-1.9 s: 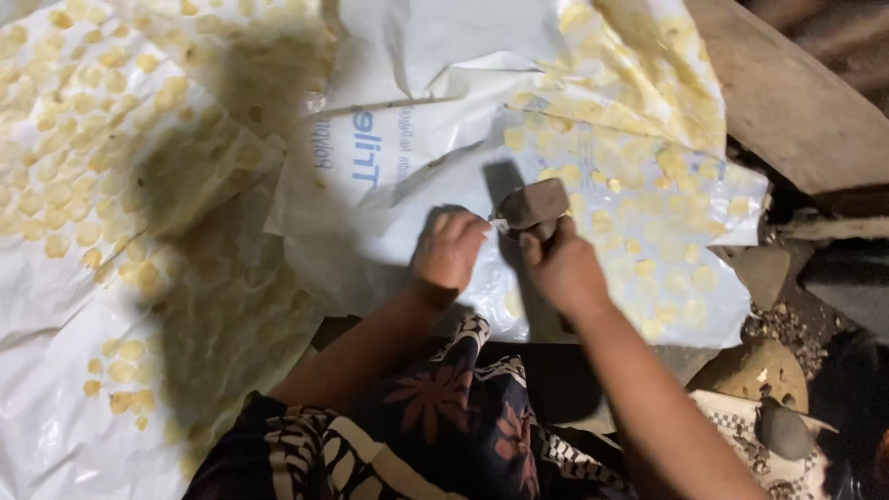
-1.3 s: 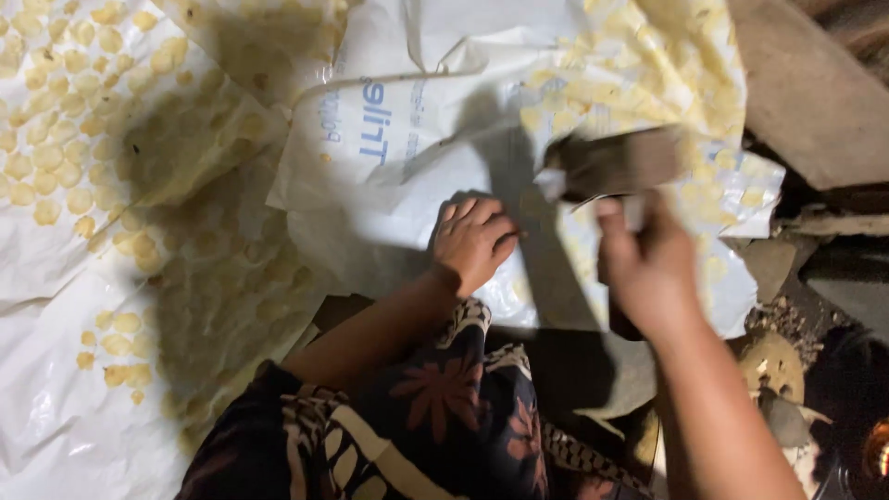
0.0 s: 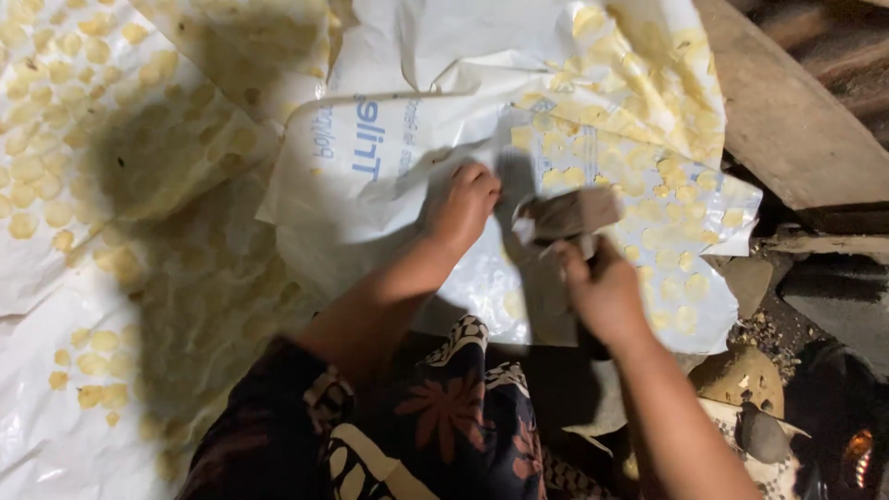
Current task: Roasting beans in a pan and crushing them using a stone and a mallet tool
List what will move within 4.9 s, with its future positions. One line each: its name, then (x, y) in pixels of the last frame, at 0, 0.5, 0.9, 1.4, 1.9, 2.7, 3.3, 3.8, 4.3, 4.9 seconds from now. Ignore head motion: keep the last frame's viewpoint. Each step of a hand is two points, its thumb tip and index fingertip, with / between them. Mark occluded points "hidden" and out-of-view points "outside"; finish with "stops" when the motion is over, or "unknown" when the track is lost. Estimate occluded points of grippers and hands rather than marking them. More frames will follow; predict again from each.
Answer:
metal mallet with wooden handle: (575, 229) (546, 187) (629, 158) (541, 182) (635, 188) (501, 252) (593, 378) (711, 409) (704, 372) (736, 422)
left hand: (494, 191)/(498, 188) (470, 208)/(480, 196) (499, 202)/(491, 161) (453, 232)/(461, 226) (480, 239)/(477, 196) (433, 231)/(445, 198) (542, 234)/(554, 225) (653, 309)/(662, 304) (659, 291)/(692, 273) (577, 265)/(580, 218)
right hand: (561, 245)/(577, 251) (534, 207)/(560, 211) (598, 185)/(604, 199) (527, 202)/(553, 209) (604, 213)/(586, 279) (491, 278)/(517, 277) (580, 401)/(602, 397) (691, 405)/(691, 418) (689, 374)/(703, 381) (736, 407)/(715, 415)

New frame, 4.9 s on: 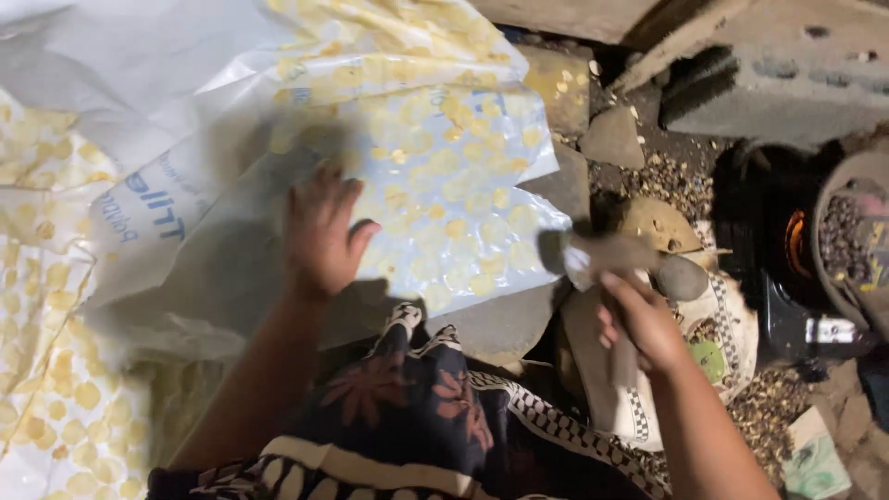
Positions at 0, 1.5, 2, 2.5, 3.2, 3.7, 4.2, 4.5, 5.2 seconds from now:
metal mallet with wooden handle: (617, 285) (670, 344) stops
white plastic sheet with blue print and flattened chips: (313, 167) (235, 195) (73, 291) (57, 348) (198, 216) (243, 205) (384, 190) (386, 201) (348, 159)
left hand: (383, 225)/(358, 180) outside outside outside (216, 363)/(256, 352) (246, 412)/(237, 388) (217, 377)/(139, 369) (180, 362)/(185, 360) (128, 260)/(115, 264)
right hand: (607, 271)/(601, 287) (458, 263)/(458, 272) (278, 128)/(288, 109) (335, 271)/(340, 273) (382, 439)/(325, 311) (481, 275)/(453, 263) (704, 189)/(718, 184) (601, 258)/(602, 271) (564, 93)/(614, 74)

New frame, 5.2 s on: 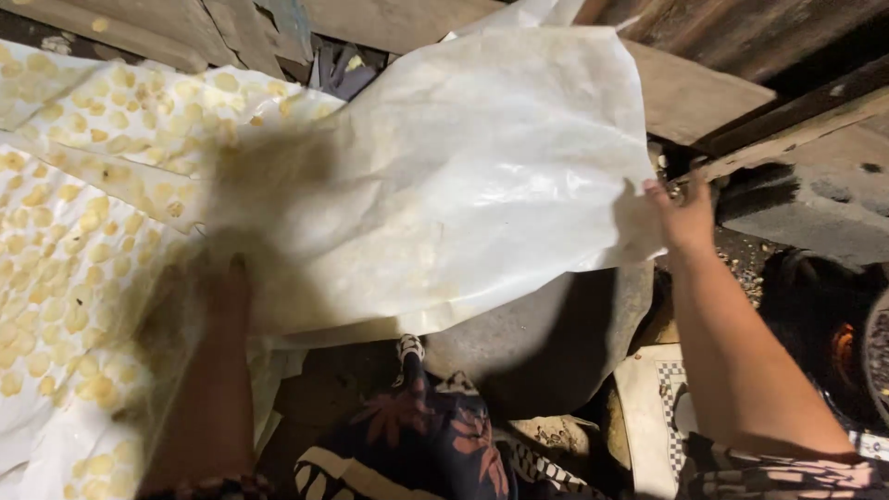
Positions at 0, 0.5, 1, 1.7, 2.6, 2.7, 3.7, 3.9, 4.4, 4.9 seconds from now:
metal mallet with wooden handle: (713, 425) (713, 425) (713, 425) (713, 425) (726, 433) (727, 410) (522, 288) (554, 319) stops
white plastic sheet with blue print and flattened chips: (438, 194) (448, 192) (454, 137) (431, 277) (425, 278) (432, 286) (487, 283) stops
left hand: (233, 244)/(217, 244) (119, 244)/(124, 259) unknown
right hand: (650, 175)/(694, 167) (754, 154)/(745, 161) outside (622, 407)/(626, 398) (698, 454)/(710, 449) (702, 454)/(721, 436) (513, 313)/(529, 292) (576, 303)/(563, 305) outside outside

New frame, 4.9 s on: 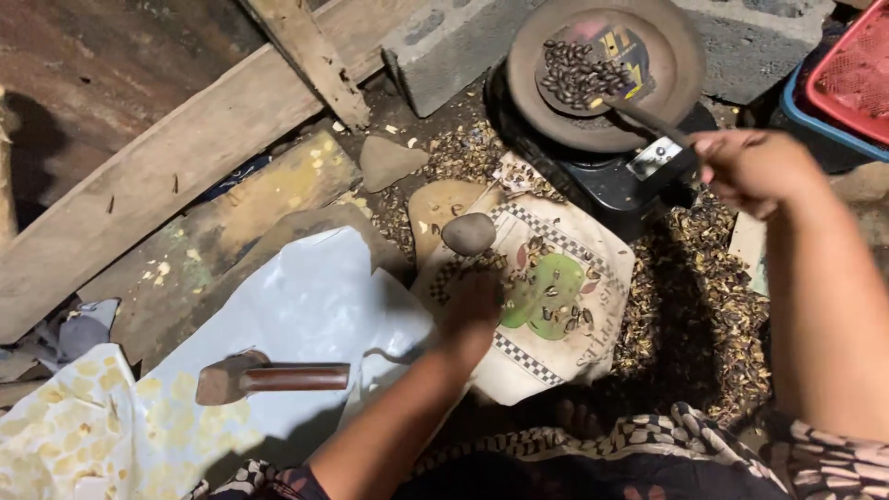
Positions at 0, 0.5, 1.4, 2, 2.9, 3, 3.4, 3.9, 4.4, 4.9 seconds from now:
round grey stone: (468, 233) (468, 233) (468, 233) (468, 233) (558, 263) (566, 278) (535, 298) (542, 296) (535, 282) (509, 286)
long wooden-handled ladle: (642, 118) (642, 121) (639, 145) stops
handful of roasted beans: hidden (599, 60) (572, 76) (534, 162) (460, 305) stops
left hand: (491, 303)/(490, 276) (508, 324)/(525, 309) (487, 271)/(496, 274) (493, 208)/(522, 211) (516, 304)/(515, 292) (526, 306)/(524, 293) (508, 304)/(504, 284) (515, 304)/(508, 289) (493, 293)/(491, 283) (485, 297)/(484, 278)
right hand: (705, 146)/(688, 159) (691, 161)/(674, 148) (564, 83)/(603, 65) (556, 170)/(547, 163) (547, 267)/(557, 241) (547, 297)/(562, 263) (521, 314)/(521, 279) (535, 316)/(534, 281) (526, 303)/(532, 273) (510, 306)/(502, 269)

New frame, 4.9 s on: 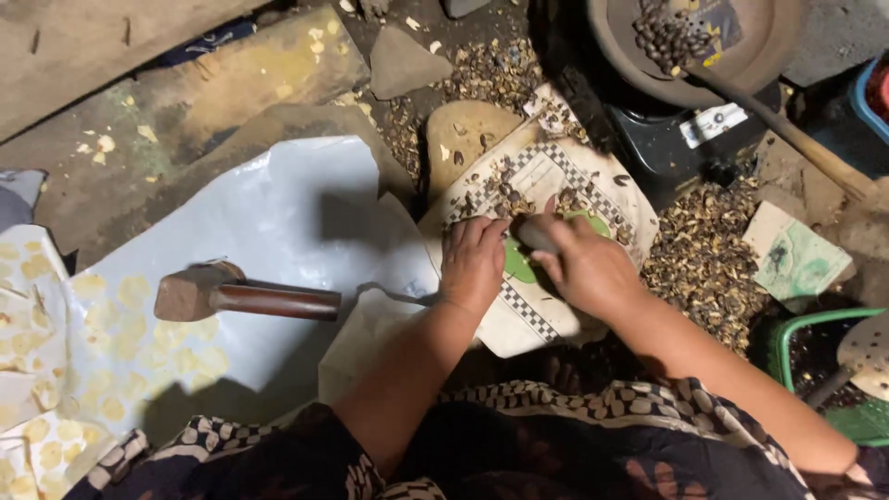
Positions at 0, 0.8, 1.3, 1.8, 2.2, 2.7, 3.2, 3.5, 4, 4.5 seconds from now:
round grey stone: (536, 235) (531, 231) (541, 246) (544, 216) (536, 236) (532, 214) (505, 221) (515, 211) (496, 208) (499, 207)
left hand: (502, 242)/(506, 221) (510, 259)/(501, 220) (509, 235)/(510, 223) (497, 236)/(502, 222) (511, 236)/(505, 223) (485, 231)/(491, 215) (481, 237)/(476, 219) (476, 230)/(482, 212) (478, 287)/(478, 283) (494, 283)/(493, 281)
right hand: (538, 257)/(536, 215) (530, 255)/(532, 217) (540, 271)/(542, 232) (538, 242)/(543, 202) (538, 259)/(529, 222) (529, 237)/(537, 199) (508, 239)/(513, 200) (510, 237)/(524, 204) (498, 234)/(500, 197) (498, 233)/(504, 196)

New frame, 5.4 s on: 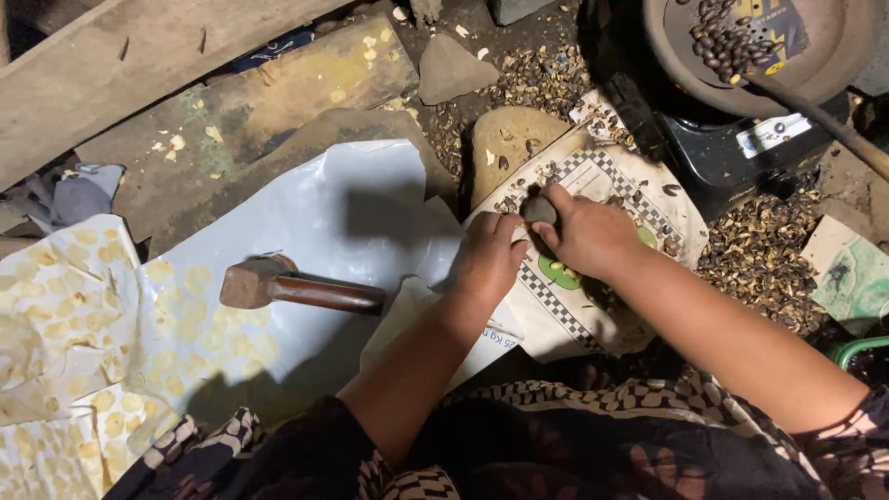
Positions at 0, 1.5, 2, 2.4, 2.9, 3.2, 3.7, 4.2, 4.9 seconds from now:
metal mallet with wooden handle: (290, 287) (290, 287) (290, 287) (290, 287) (290, 287) (290, 287) (290, 287) (308, 267) (331, 239)
round grey stone: (539, 211) (605, 197) stops
handful of roasted beans: (554, 265) (554, 265) (554, 265) (554, 265) (534, 262) (534, 246) (521, 238) (516, 195) hidden
left hand: (524, 249)/(516, 223) (517, 239)/(518, 245) (538, 244)/(548, 240) (543, 232)/(552, 241) (536, 231)/(541, 237) (545, 219)/(537, 234) (531, 212)/(544, 207) (528, 158)/(542, 166) (294, 209)/(297, 203)
right hand: (539, 240)/(545, 206) (599, 288)/(600, 277) (575, 285)/(575, 277) (571, 287)/(571, 278) (589, 274)/(584, 267) (550, 278)/(551, 269) (550, 300)/(548, 290) (656, 216)/(641, 202) (332, 269)/(359, 248)

